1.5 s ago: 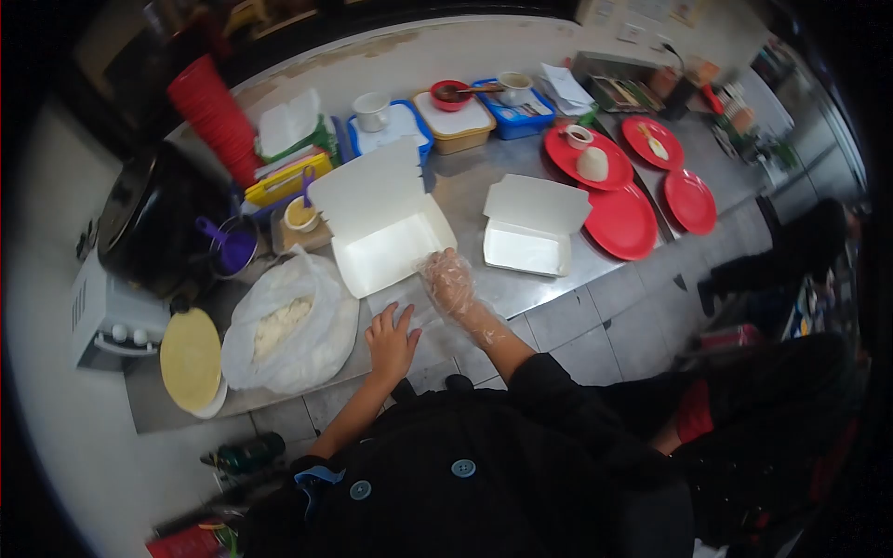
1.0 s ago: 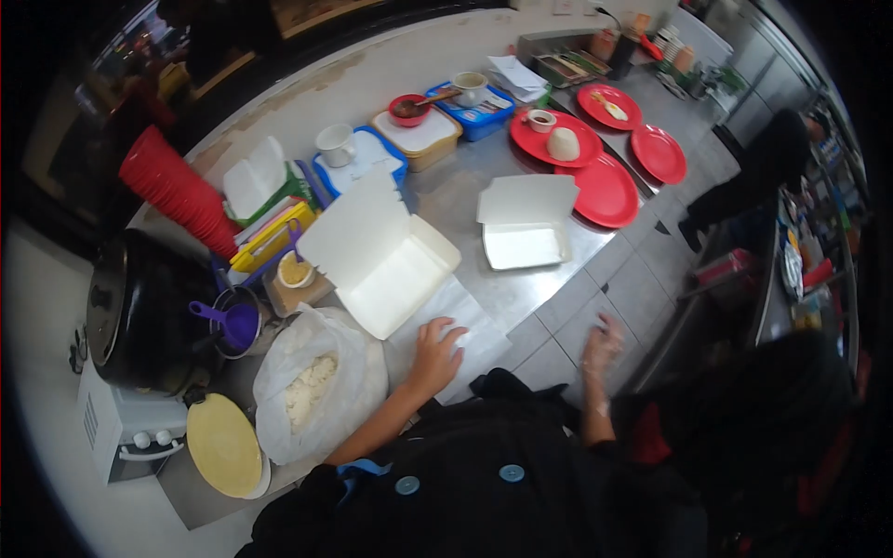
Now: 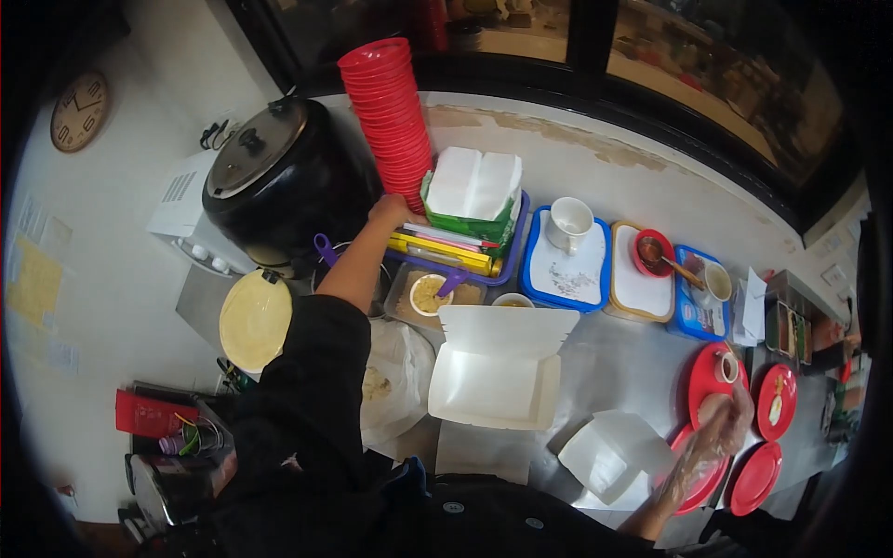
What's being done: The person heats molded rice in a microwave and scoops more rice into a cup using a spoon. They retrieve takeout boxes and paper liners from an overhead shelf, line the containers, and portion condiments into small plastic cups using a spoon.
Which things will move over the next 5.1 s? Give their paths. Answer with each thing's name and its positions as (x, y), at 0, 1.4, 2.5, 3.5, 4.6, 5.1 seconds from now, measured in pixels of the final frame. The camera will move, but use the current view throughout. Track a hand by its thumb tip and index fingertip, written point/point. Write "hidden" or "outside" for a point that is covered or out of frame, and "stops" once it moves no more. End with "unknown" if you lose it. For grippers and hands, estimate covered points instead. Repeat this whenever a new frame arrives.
stack of small plastic cups: hidden (519, 277) hidden (480, 273) hidden hidden
small plastic condiment cup: hidden (537, 283) (613, 353) hidden (591, 359) (591, 359)
small plastic condiment cup: hidden hidden hidden (497, 274) (620, 364) (612, 363)
left hand: (424, 226)/(400, 218) (514, 307)/(524, 246) (410, 216)/(396, 215) (490, 303)/(504, 247) (402, 217)/(414, 209) (382, 239)/(391, 222)
right hand: (732, 402)/(739, 388) (550, 323)/(557, 307) (614, 345)/(616, 343) (497, 319)/(503, 306) (617, 363)/(617, 364) (611, 367)/(621, 364)

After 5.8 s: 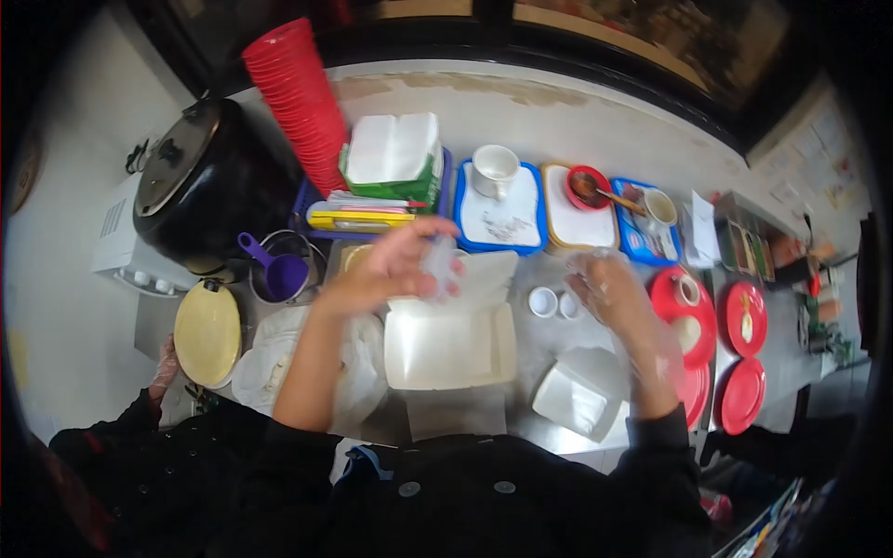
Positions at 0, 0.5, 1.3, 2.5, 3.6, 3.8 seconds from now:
small plastic condiment cup: (543, 301) (544, 297) (555, 532) (614, 389) stops
small plastic condiment cup: (569, 304) (571, 308) (570, 543) (614, 419) (607, 435) hidden
small clear plastic lids: (441, 265) (500, 394) outside (580, 416) (555, 427) (555, 427)
white tub of yellow paste: (364, 267) (364, 267) (364, 267) (364, 267) (322, 289) (394, 373)
small purple measuring spoon: (381, 246) (381, 246) (381, 246) hidden (342, 273) (445, 381)
left hand: (431, 279)/(446, 224) (463, 369)/(501, 358) (540, 530)/(546, 523) (574, 404)/(568, 390) (347, 304)/(307, 275) (418, 394)/(378, 341)
right hand: (573, 280)/(573, 267) (561, 301)/(552, 297) (585, 546)/(571, 545) (620, 406)/(620, 398) (617, 415)/(621, 401) (593, 432)/(600, 407)

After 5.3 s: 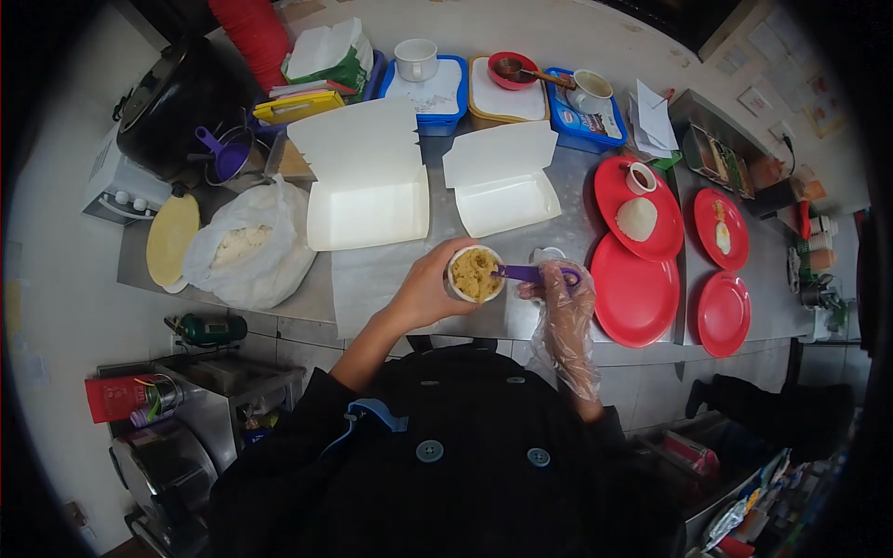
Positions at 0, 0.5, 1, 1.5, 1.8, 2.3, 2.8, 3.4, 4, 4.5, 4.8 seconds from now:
white tub of yellow paste: (476, 273) (471, 276) (469, 277) (466, 278) (466, 277) (458, 267) (455, 267) (420, 271) (430, 268) (432, 285) (474, 307)
small purple measuring spoon: (530, 273) (516, 278) (522, 272) (515, 274) (522, 268) (506, 274) (511, 266) (506, 273) (560, 273) (566, 268) (567, 269)
left hand: (477, 304)/(477, 242) (473, 307)/(469, 244) (469, 308)/(464, 246) (468, 308)/(466, 248) (470, 308)/(463, 248) (465, 294)/(447, 240) (463, 294)/(446, 241) (434, 293)/(410, 249) (441, 294)/(421, 246) (441, 310)/(427, 264) (473, 328)/(471, 283)
right hand: (552, 264)/(544, 266) (526, 270)/(521, 269) (542, 267)/(535, 264) (528, 263)/(521, 264) (542, 258)/(532, 259) (521, 265)/(518, 264) (531, 259)/(523, 258) (520, 268)/(517, 268) (566, 279)/(568, 271) (571, 278)/(573, 271) (580, 273)/(579, 270)

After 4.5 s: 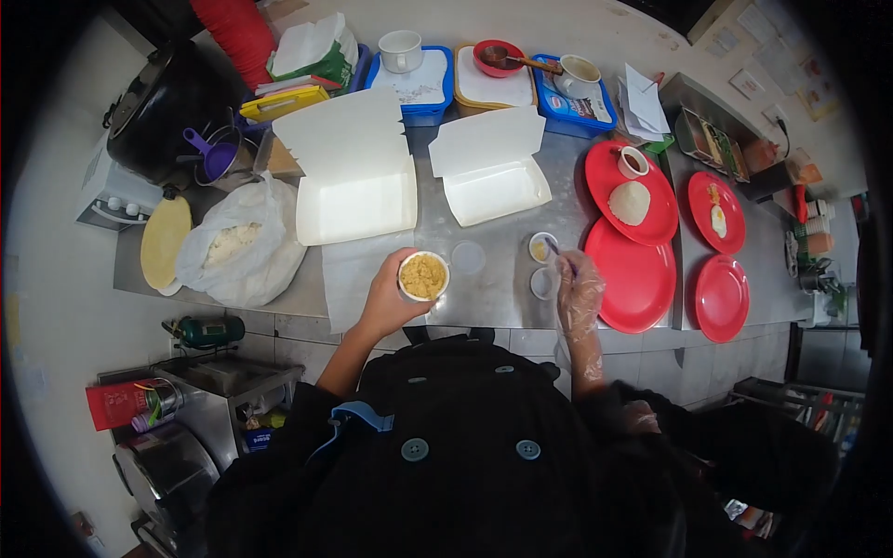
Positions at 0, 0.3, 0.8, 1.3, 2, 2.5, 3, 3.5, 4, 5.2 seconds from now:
white tub of yellow paste: (423, 275) (467, 296) (472, 290) (472, 290) (471, 288) (498, 269) (516, 265) (523, 269) (523, 273) (521, 276)
small purple measuring spoon: (557, 252) (558, 252) (578, 264) (605, 287) (510, 302) (533, 294) (563, 284) (572, 288) (565, 291) (571, 287)
left hand: (432, 300)/(416, 254) (465, 318)/(462, 272) (440, 261)/(440, 252) (540, 242)/(548, 241) (472, 309)/(477, 264) (499, 296)/(500, 244) (520, 291)/(520, 236) (527, 297)/(528, 239) (524, 301)/(527, 244) (524, 303)/(527, 249)
right hand: (563, 263)/(565, 256) (572, 257)/(570, 254) (593, 274)/(593, 267) (615, 294)/(613, 287) (518, 303)/(514, 300) (541, 300)/(544, 290) (580, 284)/(576, 278) (596, 288)/(590, 284) (585, 288)/(580, 285) (590, 286)/(587, 281)

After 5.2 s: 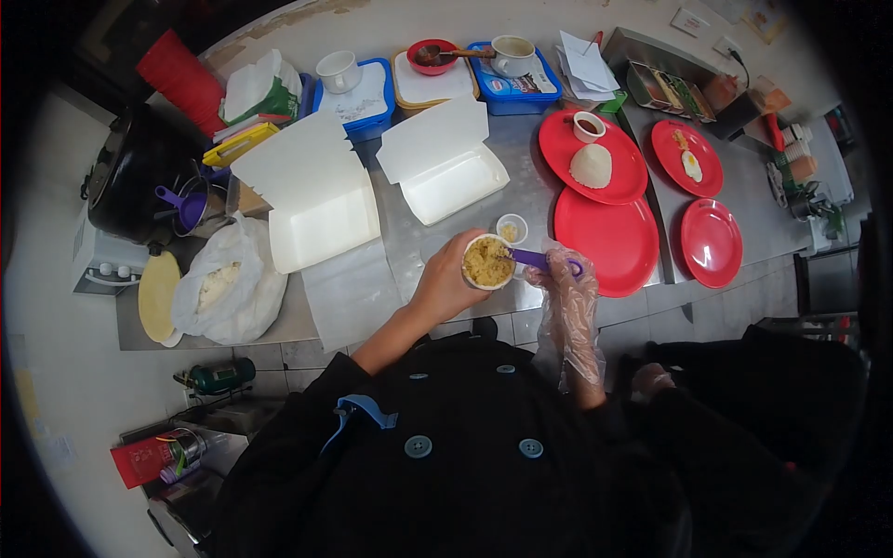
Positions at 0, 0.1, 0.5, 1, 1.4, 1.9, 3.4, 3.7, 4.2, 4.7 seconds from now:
white tub of yellow paste: (488, 261) (489, 261) (469, 259) (455, 260) (457, 260) (468, 256) (371, 253) (210, 194) (237, 186) (233, 185)
small purple measuring spoon: (537, 261) (538, 261) (553, 267) (530, 271) (534, 266) (500, 275) (364, 229) (195, 173) (229, 164) (224, 162)
left hand: (493, 287)/(484, 233) (495, 286)/(484, 232) (477, 282)/(462, 233) (464, 282)/(446, 235) (469, 283)/(450, 234) (477, 282)/(460, 228) (392, 277)/(356, 224) (231, 200)/(201, 192) (242, 197)/(219, 186) (448, 275)/(462, 243)
right hand: (555, 255)/(553, 251) (559, 256)/(556, 251) (578, 263)/(572, 263) (536, 286)/(538, 278) (542, 285)/(544, 275) (517, 283)/(516, 275) (454, 276)/(470, 201) (484, 255)/(494, 213) (527, 267)/(532, 245) (524, 252)/(527, 243)

